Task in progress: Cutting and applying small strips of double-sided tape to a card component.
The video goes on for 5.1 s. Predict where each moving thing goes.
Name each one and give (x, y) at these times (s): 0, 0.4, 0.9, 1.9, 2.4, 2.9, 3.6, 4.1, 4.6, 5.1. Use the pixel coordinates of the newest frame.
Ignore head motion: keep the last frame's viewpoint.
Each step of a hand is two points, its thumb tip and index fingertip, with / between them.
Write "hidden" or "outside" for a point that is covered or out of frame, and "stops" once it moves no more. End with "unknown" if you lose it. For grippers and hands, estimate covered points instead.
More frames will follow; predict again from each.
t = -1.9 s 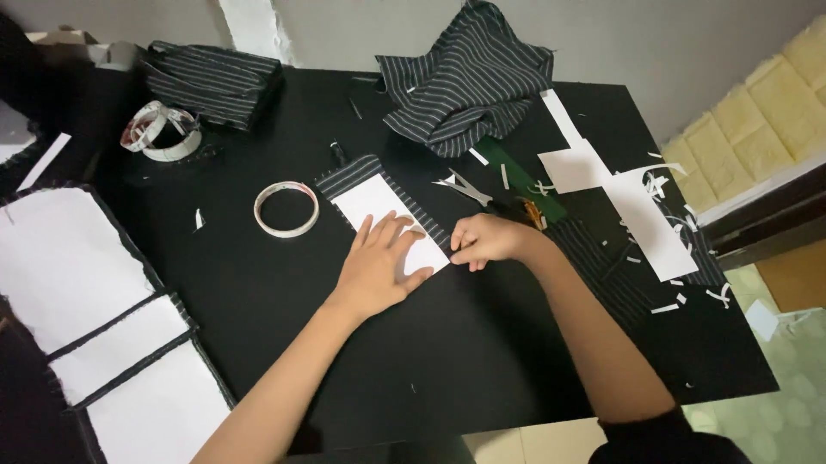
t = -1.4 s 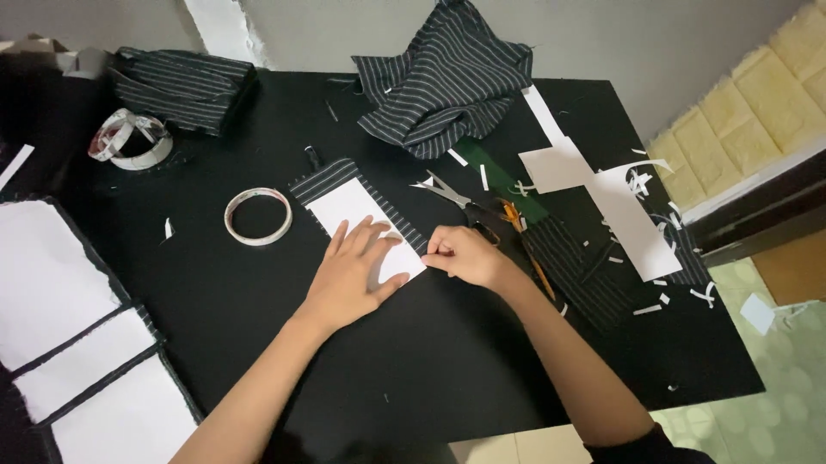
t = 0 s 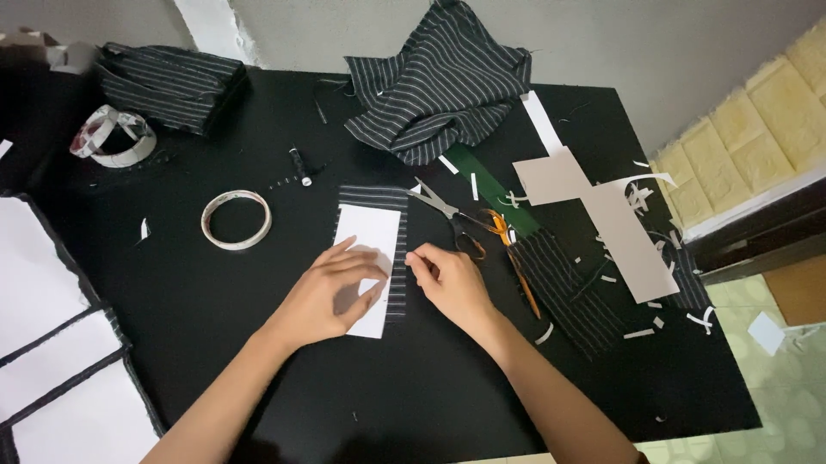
white rectangular card: (363, 271) (361, 272) (358, 273) (411, 324) (399, 335) (425, 331) (422, 342) (422, 338) (405, 295) (415, 285)
small white tape backing strip: hidden hidden hidden hidden hidden hidden (403, 272) (397, 265) (464, 215) hidden
left hand: (377, 293)/(390, 282) (347, 258)/(358, 242) (380, 253)/(376, 209) (411, 260)/(416, 253) (408, 251)/(410, 263) (420, 260)/(421, 264) (397, 279)/(406, 274) (394, 276)/(401, 264) (365, 250)/(370, 244) (364, 250)/(372, 248)
right hand: (414, 258)/(410, 270) (415, 255)/(409, 262) (434, 243)/(420, 237) (423, 252)/(422, 240) (416, 260)/(418, 252) (421, 263)/(424, 260) (407, 273)/(408, 267) (403, 263)/(398, 260) (477, 212)/(471, 215) (414, 252)/(411, 240)

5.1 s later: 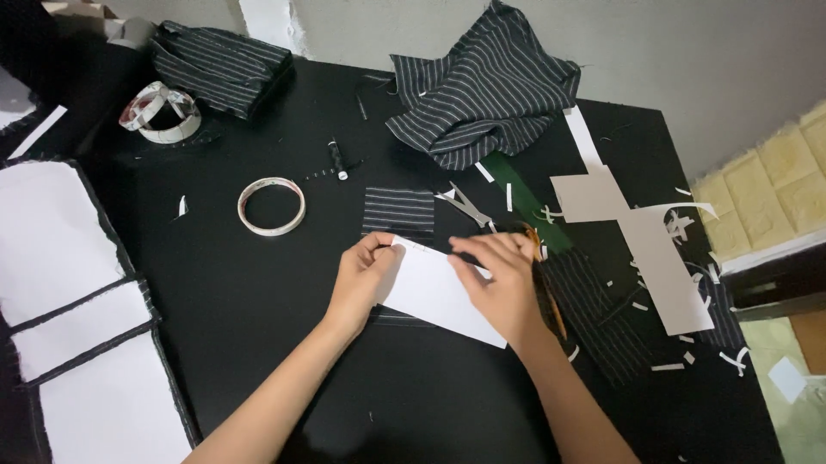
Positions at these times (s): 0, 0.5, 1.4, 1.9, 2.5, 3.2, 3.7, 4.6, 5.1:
white rectangular card: (445, 291) (459, 290) (458, 296) (466, 293) (447, 275) (443, 255) (434, 287) (377, 238) (385, 224)
small white tape backing strip: hidden hidden hidden (449, 265) (528, 223) hidden hidden hidden hidden
left hand: (397, 250)/(405, 249) (427, 269)/(434, 259) (440, 282)/(440, 271) (440, 279)/(441, 267) (420, 260)/(421, 248) (384, 243)/(397, 232) (383, 238)/(398, 237) (362, 248)/(376, 238) (352, 246)/(366, 240)
right hand: (449, 258)/(448, 245) (443, 261)/(442, 259) (442, 266)/(443, 266) (452, 262)/(451, 266) (548, 219)/(537, 228) (499, 235)/(501, 231) (500, 249)/(510, 239) (368, 233)/(366, 235) (371, 226)/(365, 236)

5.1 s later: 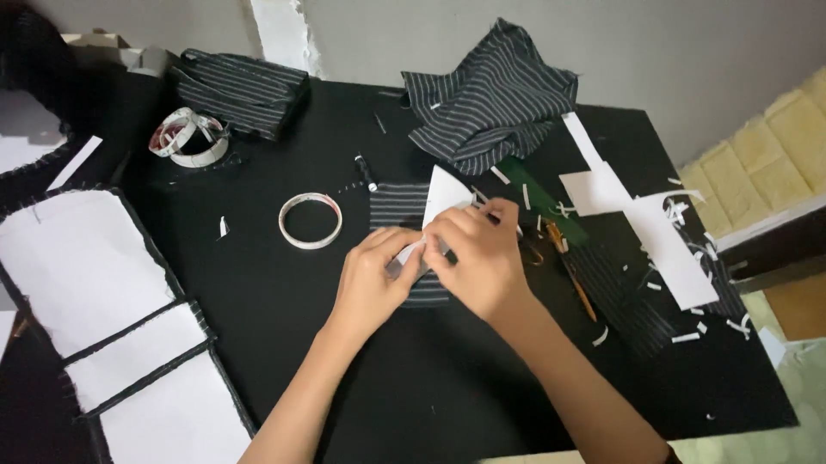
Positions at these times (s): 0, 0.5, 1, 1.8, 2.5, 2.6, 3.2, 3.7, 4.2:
white rectangular card: (448, 226) (441, 245) (434, 251) (425, 282) (419, 287) (419, 287) (422, 289) (423, 293) (430, 295)
left hand: (420, 249)/(433, 242) (415, 247)/(421, 225) (411, 251)/(418, 231) (428, 264)/(430, 242) (425, 260)/(435, 250) (424, 259)/(434, 250) (423, 265)/(437, 255) (428, 264)/(434, 254) (431, 266)/(435, 242)
right hand: (433, 230)/(430, 238) (589, 183)/(581, 187) (580, 200)/(578, 207) (429, 241)/(433, 233) (437, 246)/(432, 246) (436, 247)/(431, 247) (445, 247)/(439, 252) (435, 250)/(433, 253) (516, 210)/(512, 215)

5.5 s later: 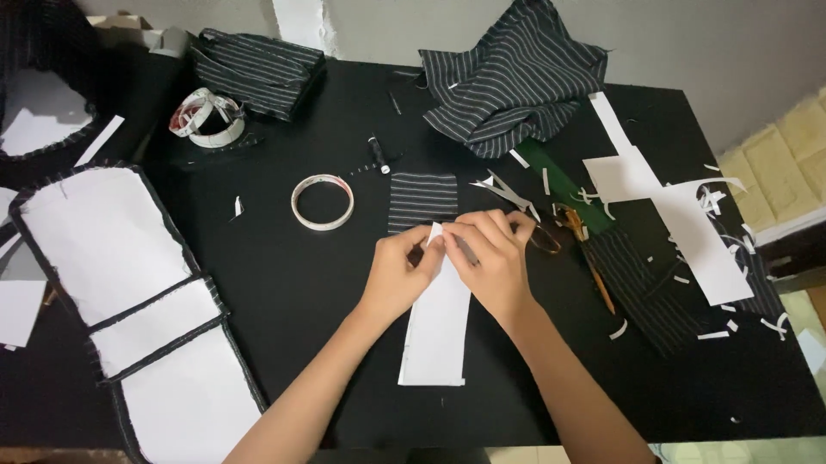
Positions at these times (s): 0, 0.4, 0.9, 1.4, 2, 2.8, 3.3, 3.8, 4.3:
white rectangular card: (439, 307) (426, 318) (424, 309) (422, 300) (404, 273) (393, 275) (424, 291) (422, 297) (431, 296)
small white tape backing strip: hidden hidden hidden hidden hidden hidden hidden (440, 228) (399, 194)
left hand: (439, 241)/(447, 244) (446, 252)/(445, 266) (448, 247)/(449, 246) (432, 227)/(441, 236) (439, 232)/(436, 230) (434, 237)/(437, 237) (415, 228)/(418, 233) (438, 233)/(440, 230) (390, 201)/(393, 206)
right hand: (444, 228)/(445, 233) (453, 241)/(452, 249) (453, 232)/(448, 235) (458, 238)/(454, 233) (449, 235)/(442, 228) (442, 239)/(433, 232) (459, 227)/(452, 225) (450, 234)/(443, 229) (465, 226)/(458, 222)

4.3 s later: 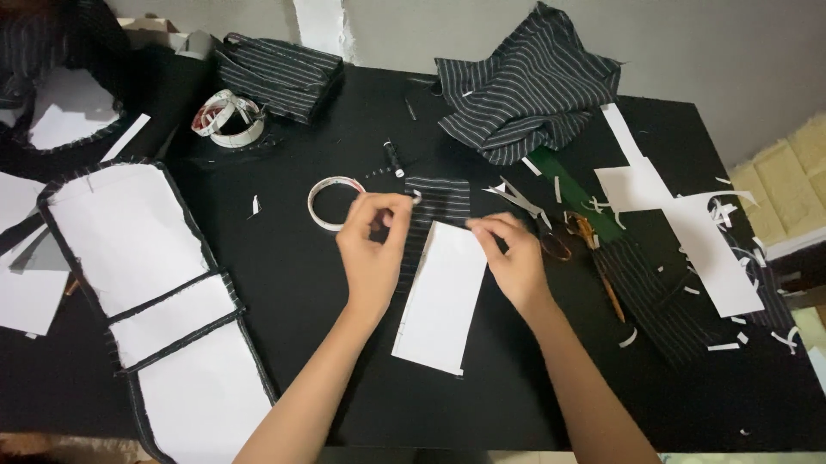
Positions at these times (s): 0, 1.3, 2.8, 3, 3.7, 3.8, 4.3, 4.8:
white rectangular card: (443, 298) (447, 298) (483, 307) (480, 310) (477, 280) (478, 281) (452, 278) (460, 343)
metal scissors: (534, 213) (534, 213) (534, 213) (534, 213) (534, 213) (534, 213) (534, 213) (540, 233)
small white tape backing strip: hidden hidden hidden (468, 241) (725, 219) (725, 207) hidden hidden
left hand: (408, 202)/(411, 207) (456, 245)/(451, 221) (462, 248)/(474, 244) (464, 250)/(473, 244) (442, 229)/(442, 221) (441, 227)/(440, 220) (409, 219)/(409, 217) (459, 264)/(471, 261)
right hand: (478, 229)/(471, 226) (464, 239)/(464, 218) (466, 238)/(469, 241) (475, 237)/(476, 242) (724, 231)/(722, 224) (724, 221)/(706, 215) (576, 210)/(591, 200) (544, 253)/(562, 245)

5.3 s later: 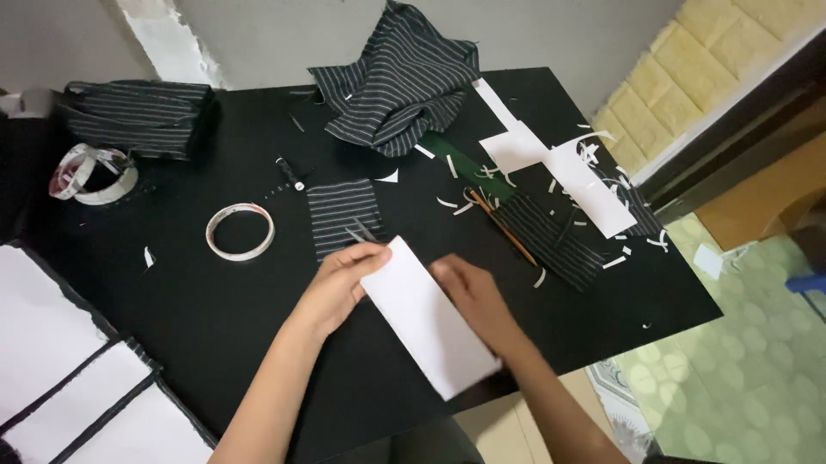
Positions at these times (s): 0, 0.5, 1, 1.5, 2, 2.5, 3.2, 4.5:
white rectangular card: (426, 318) (395, 301) (368, 288) (402, 331) (396, 335) (386, 336) (386, 335) (381, 330)
metal scissors: (387, 262) (341, 305) stops
long pinstriped fabric scrap: (551, 241) (566, 226) (428, 274) (401, 279) stops
orange pencil: (503, 228) (503, 228) (503, 228) (466, 218) (521, 230) (491, 199) (508, 228) (418, 169)
left hand: (390, 255)/(396, 254) (346, 229)/(354, 230) (331, 227)/(342, 229) (380, 265)/(375, 268) (377, 268)/(371, 268) (365, 269)/(361, 269) (367, 269)/(361, 269) (361, 261)/(357, 265)
right hand: (436, 263)/(427, 277) (560, 206)/(574, 203) (416, 231)/(416, 228) (466, 220)/(477, 228) (521, 234)/(532, 237) (491, 196)/(500, 203) (511, 235)/(529, 241) (420, 175)/(426, 176)

